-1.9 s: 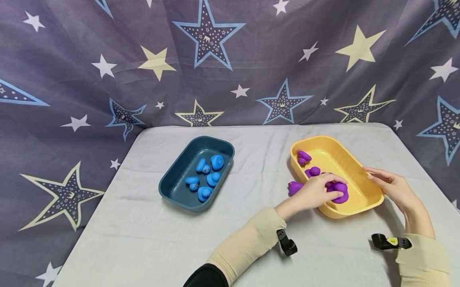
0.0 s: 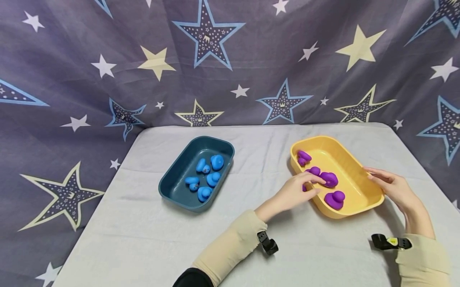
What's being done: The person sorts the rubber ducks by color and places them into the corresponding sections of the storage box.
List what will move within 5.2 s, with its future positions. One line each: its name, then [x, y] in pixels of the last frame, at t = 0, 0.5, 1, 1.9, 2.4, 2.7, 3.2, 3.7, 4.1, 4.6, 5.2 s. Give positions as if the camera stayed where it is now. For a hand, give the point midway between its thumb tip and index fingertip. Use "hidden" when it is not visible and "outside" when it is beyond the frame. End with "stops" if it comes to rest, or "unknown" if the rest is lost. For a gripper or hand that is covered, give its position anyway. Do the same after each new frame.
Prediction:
purple rubber duck: [296, 188] [296, 188] [296, 188] [298, 190] [297, 190] [297, 190] [297, 190] [296, 190] [296, 188] [298, 184] [304, 181]
left hand: [317, 186] [306, 184] [297, 183] [294, 185] [293, 185] [293, 185] [293, 187] [294, 189] [292, 187] [293, 183] [299, 179]

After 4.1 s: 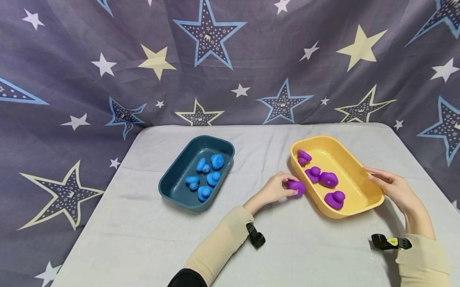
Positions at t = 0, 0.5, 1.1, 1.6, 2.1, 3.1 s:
purple rubber duck: [296, 188] [298, 184] [304, 181] [312, 180] [322, 180] [327, 183]
left hand: [293, 187] [294, 182] [300, 179] [308, 178] [318, 179] [324, 182]

